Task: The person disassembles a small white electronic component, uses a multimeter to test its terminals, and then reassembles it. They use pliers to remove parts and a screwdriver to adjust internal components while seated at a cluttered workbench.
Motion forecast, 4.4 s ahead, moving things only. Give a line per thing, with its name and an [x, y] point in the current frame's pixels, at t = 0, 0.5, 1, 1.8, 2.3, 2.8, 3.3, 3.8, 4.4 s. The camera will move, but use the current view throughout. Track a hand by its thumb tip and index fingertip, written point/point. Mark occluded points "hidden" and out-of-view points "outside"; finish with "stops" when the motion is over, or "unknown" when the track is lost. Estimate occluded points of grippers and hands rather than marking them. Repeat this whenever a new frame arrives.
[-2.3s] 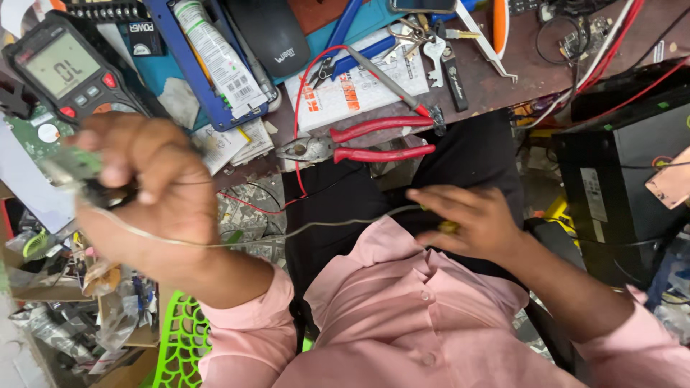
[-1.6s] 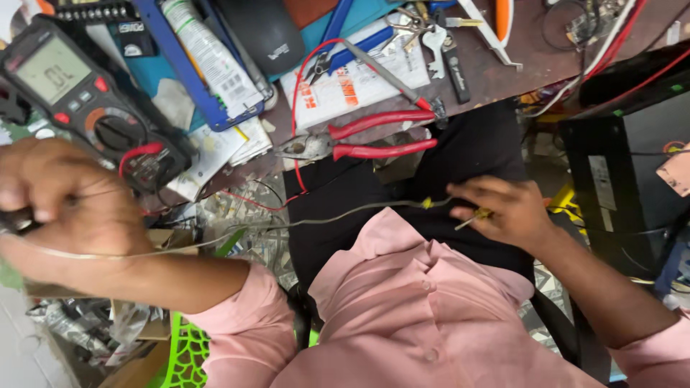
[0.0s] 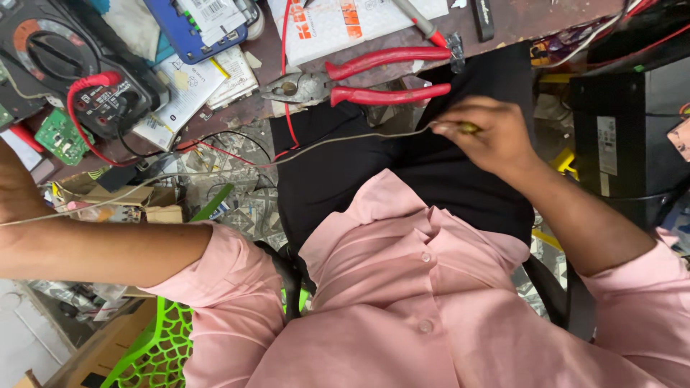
small white component with metal bracket and long thin wire: hidden hidden [174, 101] [435, 95] [467, 97] [390, 51] [227, 96] [233, 64] [239, 40]
yellow-handled screwdriver: [467, 128] [582, 79] outside outside stops
right hand: [439, 129]/[441, 119] [534, 57]/[542, 61] outside [433, 143]/[477, 51] [455, 111]/[496, 48] [424, 155]/[453, 112] [414, 118]/[423, 80] [284, 86]/[297, 65] [280, 69]/[308, 81]

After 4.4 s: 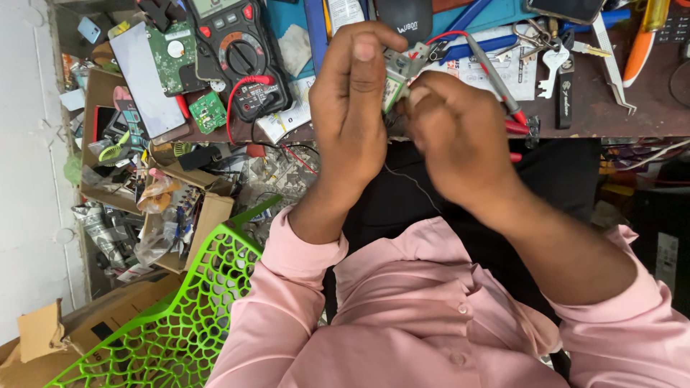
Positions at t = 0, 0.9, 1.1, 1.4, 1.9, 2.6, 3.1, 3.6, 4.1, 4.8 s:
small white component with metal bracket and long thin wire: [397, 75] [415, 104] [418, 122] [416, 160] [414, 211] [437, 228] [465, 185] [470, 198] [473, 207] [488, 207]
left hand: [363, 44]/[398, 57] [379, 110]/[414, 67] [373, 144]/[411, 87] [375, 168]/[416, 116] [367, 248]/[425, 171] [392, 253]/[452, 184] [445, 201]/[473, 141] [467, 212]/[480, 153] [469, 219]/[487, 158] [481, 240]/[500, 160]
right hand: [413, 101]/[426, 115] [445, 123]/[440, 156] [445, 133]/[448, 164] [444, 168]/[420, 190] [445, 209]/[413, 215] [456, 224]/[430, 226] [467, 199]/[467, 178] [481, 186]/[471, 230] [471, 223]/[467, 227] [467, 215]/[482, 209]

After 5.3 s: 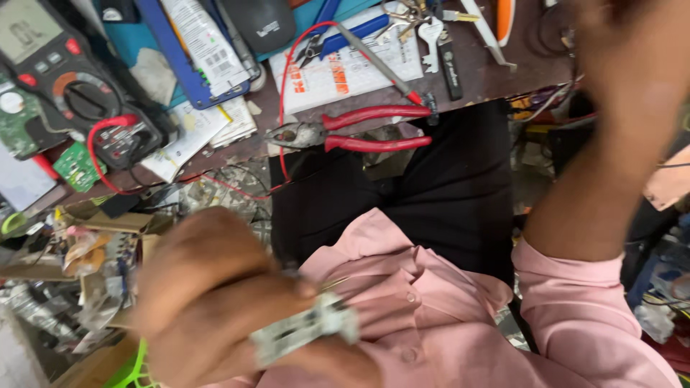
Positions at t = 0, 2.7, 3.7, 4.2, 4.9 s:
small white component with metal bracket and long thin wire: [304, 329] [340, 157] [344, 144] stops
blue precision screwdriver: hidden [386, 68] [429, 141] [440, 140] [399, 125]
left hand: [360, 321]/[320, 267] [352, 148]/[328, 138] [350, 128]/[327, 127] [351, 130]/[329, 127] [354, 141]/[328, 125]
right hand: [592, 16]/[607, 14] [412, 48]/[412, 51] [457, 148]/[459, 128] [465, 147]/[468, 127] [390, 136]/[396, 123]

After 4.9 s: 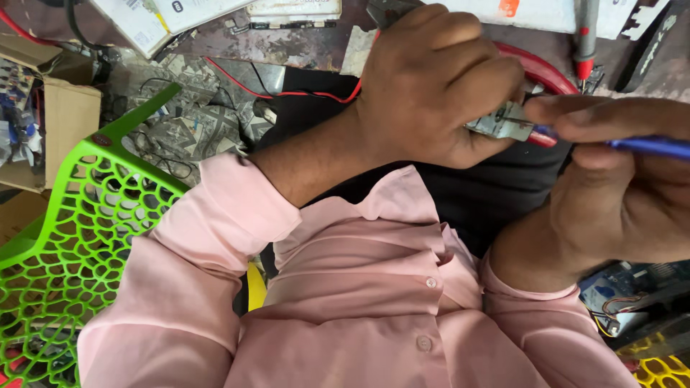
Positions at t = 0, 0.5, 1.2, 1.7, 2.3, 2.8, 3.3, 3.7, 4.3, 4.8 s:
blue precision screwdriver: [641, 144] [619, 134] [625, 139] [619, 147] [630, 125] [625, 131] [632, 124] [631, 139] [636, 125] [640, 134]
left hand: [514, 119]/[501, 82] [515, 122]/[499, 83] [516, 124]/[499, 88] [514, 118]/[500, 84] [519, 117]/[498, 87] [518, 115]/[497, 84] [521, 118]/[494, 81] [528, 113]/[500, 79] [527, 122]/[495, 83] [533, 112]/[500, 79]
right hand: [628, 161]/[614, 128] [597, 121]/[600, 105] [553, 108]/[610, 112] [569, 128]/[627, 113] [553, 111]/[669, 114] [547, 110]/[677, 118] [547, 108]/outside [538, 129]/outside [535, 122]/outside [538, 127]/outside

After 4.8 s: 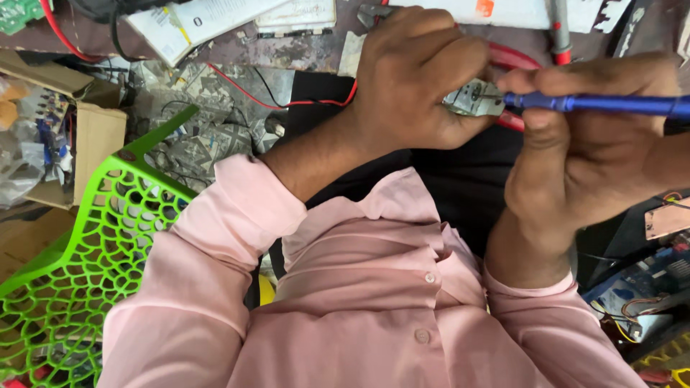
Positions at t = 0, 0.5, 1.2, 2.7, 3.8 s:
blue precision screwdriver: [598, 103] [608, 88] [608, 96] [610, 96] [610, 85]
left hand: [509, 96]/[473, 65] [504, 92]/[478, 64] [519, 102]/[473, 72] stops
right hand: [513, 108]/outside [523, 104]/outside [528, 97]/outside [526, 94]/outside [516, 93]/outside

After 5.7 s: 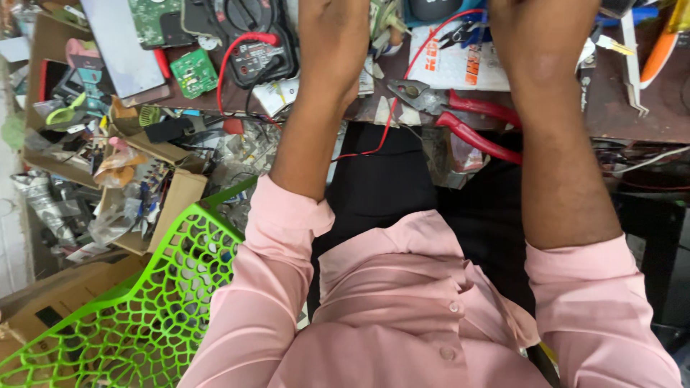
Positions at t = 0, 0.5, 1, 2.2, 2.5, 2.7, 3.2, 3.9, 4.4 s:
small white component with metal bracket and long thin wire: [381, 22] [406, 22] [418, 41] [432, 60] [435, 66] [440, 65] [425, 59] [411, 46] [400, 33]
red-handled pliers: [458, 113] [458, 110] [447, 111] [447, 111] [447, 111] [447, 111] [447, 111] [484, 79] [508, 52]
left hand: outside outside/[402, 19] outside/[416, 29] [428, 31]/[414, 53] [435, 38]/[427, 64] [440, 35]/[427, 65] [419, 35]/[414, 54] outside/[391, 27] outside/[403, 19]

